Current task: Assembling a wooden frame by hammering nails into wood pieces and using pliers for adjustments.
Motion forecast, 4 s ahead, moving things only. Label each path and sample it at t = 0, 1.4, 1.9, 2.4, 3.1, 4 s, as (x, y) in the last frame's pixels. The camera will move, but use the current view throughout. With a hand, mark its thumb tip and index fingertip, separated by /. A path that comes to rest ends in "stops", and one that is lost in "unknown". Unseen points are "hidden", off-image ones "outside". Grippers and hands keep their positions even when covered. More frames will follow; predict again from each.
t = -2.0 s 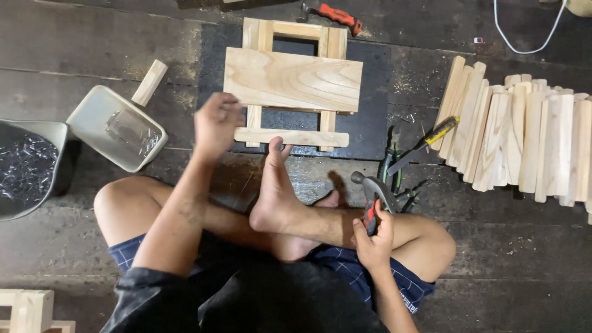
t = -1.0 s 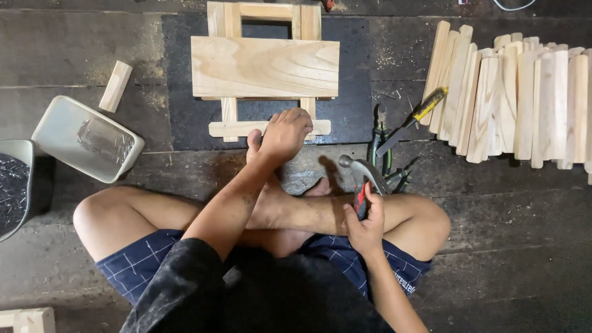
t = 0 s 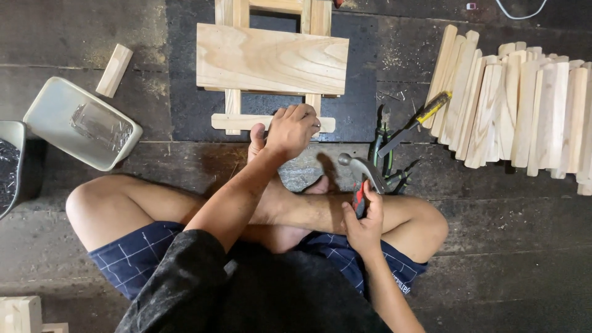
claw hammer with red and black handle: (363, 188) (356, 154) (345, 154) (343, 151) (337, 153) (345, 174)
left hand: (318, 127)/(315, 125) (313, 135)/(308, 116) (313, 141)/(305, 121) (313, 143)/(304, 123) (312, 148)/(304, 129) (313, 136)/(308, 127)
right hand: (347, 206)/(364, 184) (337, 167)/(348, 155) (331, 167)/(341, 150) (330, 166)/(338, 151) (331, 171)/(335, 152) (363, 170)/(357, 165)

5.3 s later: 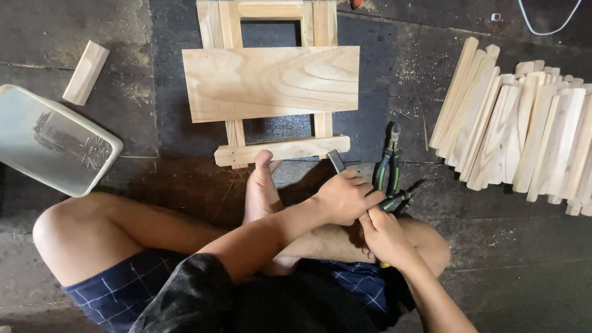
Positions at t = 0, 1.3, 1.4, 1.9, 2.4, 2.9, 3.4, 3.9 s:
yellow-handled chisel: (361, 208) (365, 191) (365, 191) (365, 191) (367, 189) (364, 181) (356, 159) (365, 178)
wooden frame with wide board and slat: (272, 83) (272, 83) (272, 83) (272, 83) (272, 83) (272, 83) (242, 111) (255, 126)
left hand: (371, 200)/(376, 195) (362, 188)/(371, 184) (364, 188)/(373, 184) (359, 190)/(371, 183) (366, 186)/(374, 179) (352, 184)/(370, 172) (274, 89)/(227, 42) (232, 97)/(222, 93)
right hand: (361, 213)/(357, 223) (364, 191)/(361, 208) (366, 191)/(362, 207) (362, 192)/(357, 205) (371, 191)/(371, 200) (361, 183)/(362, 192) (351, 157)/(352, 166) (359, 170)/(359, 178)

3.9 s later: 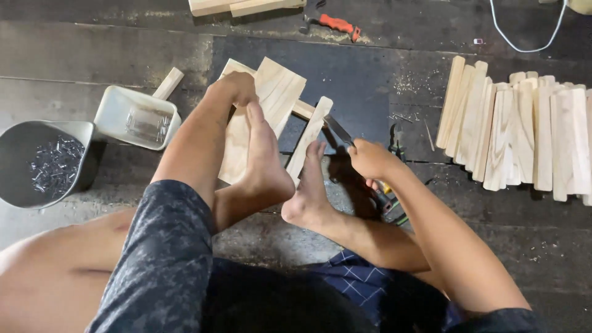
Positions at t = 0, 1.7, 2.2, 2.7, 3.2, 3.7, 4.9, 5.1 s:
claw hammer with red and black handle: (375, 189) (375, 189) (375, 189) (375, 189) (375, 189) (377, 178) (407, 205) (419, 213)
yellow-handled chisel: (361, 157) (375, 152) (388, 157) (379, 159) (398, 160) (390, 149) stops
wooden frame with wide board and slat: (264, 118) hidden hidden (280, 100) (261, 106) stops
right hand: (355, 150)/(357, 160) (373, 155)/(385, 166) (384, 157)/(396, 160) (371, 162)/(384, 166) (413, 142)/(416, 132) (380, 192)/(385, 185) (393, 210)/(398, 216) (403, 215)/(406, 221)

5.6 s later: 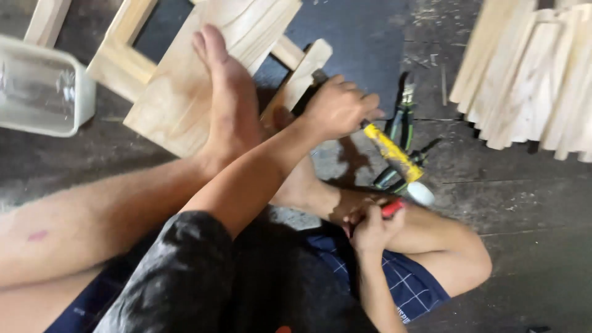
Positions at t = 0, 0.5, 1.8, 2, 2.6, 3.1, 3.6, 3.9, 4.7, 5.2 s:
claw hammer with red and black handle: (396, 206) (417, 227) (452, 241) (487, 219) (465, 170) (508, 185) (492, 179) (396, 169) (373, 161) (373, 161)
yellow-handled chisel: (369, 128) (370, 126) (397, 104) (398, 104) (402, 109) (395, 105) (388, 107) (385, 106) (380, 121) (376, 135)
left hand: (377, 115)/(365, 107) (379, 108)/(362, 104) (400, 88)/(378, 90) (403, 91)/(380, 88) (394, 97)/(381, 89) (391, 90)/(372, 89) (387, 91)/(367, 92) (368, 101)/(366, 93) (366, 102)/(359, 101) (362, 117)/(360, 115)
right hand: (370, 198)/(378, 205) (383, 210)/(383, 211) (426, 222)/(443, 227) (469, 197)/(487, 201) (435, 178)/(453, 171) (465, 188)/(485, 185) (447, 178)/(467, 170) (386, 183)/(394, 172) (398, 127)/(401, 120) (385, 146)/(391, 141)

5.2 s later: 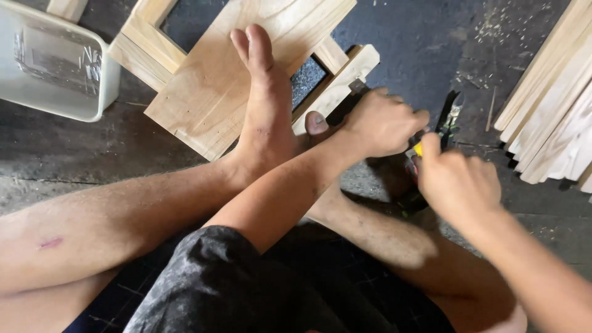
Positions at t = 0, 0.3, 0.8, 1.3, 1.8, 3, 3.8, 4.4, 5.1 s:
yellow-handled chisel: (419, 148) (418, 148) (392, 153) (366, 160) (479, 137) (494, 166) stops
green and black cutting pliers: (446, 128) (446, 128) (446, 128) (446, 128) (446, 128) (457, 143) (376, 139) (373, 134) (371, 129)
wooden frame with wide board and slat: (251, 62) (251, 62) (251, 62) (251, 62) (239, 44) (259, 36) (270, 16) stops
left hand: (407, 127)/(404, 124) (403, 129)/(401, 130) (377, 136)/(381, 136) (358, 146)/(358, 143) (342, 45)/(326, 32) (319, 102)/(316, 81) (327, 100)/(329, 83) stops
right hand: (429, 161)/(436, 156) (421, 167)/(436, 153) (386, 175)/(396, 164) (357, 167)/(361, 154) (457, 138)/(475, 136) (423, 156)/(439, 162) (357, 166)/(377, 163) (355, 164)/(376, 159) (366, 170)/(377, 160)

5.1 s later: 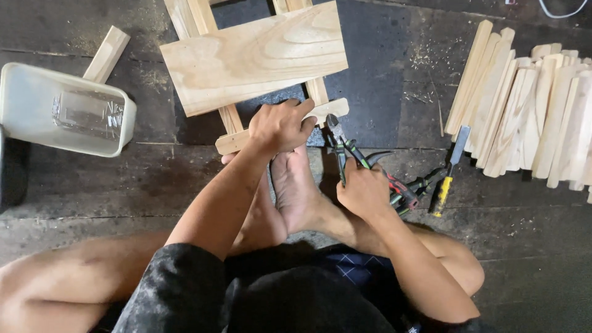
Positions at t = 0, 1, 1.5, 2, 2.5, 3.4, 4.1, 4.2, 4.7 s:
green and black cutting pliers: (345, 146) (340, 145) (340, 139) (342, 142) (328, 143) (335, 143) (333, 133) (332, 133) (337, 144)
wooden frame with wide board and slat: (254, 59) (253, 60) (253, 60) (249, 54) (238, 66) (229, 67) (241, 68) stops
left hand: (307, 124)/(308, 112) (309, 121)/(307, 112) (311, 123)/(308, 111) (306, 133)/(313, 97) (309, 115)/(308, 95) (298, 117)/(299, 97) (307, 118)/(308, 99) (307, 119)/(308, 101) (346, 146)/(354, 141)
right hand: (345, 184)/(354, 174) (327, 184)/(345, 176) (328, 175)/(347, 171) (332, 182)/(350, 167) (320, 174)/(332, 167) (324, 180)/(337, 158) (312, 170)/(333, 159) (311, 173)/(331, 161) (320, 177)/(342, 154)

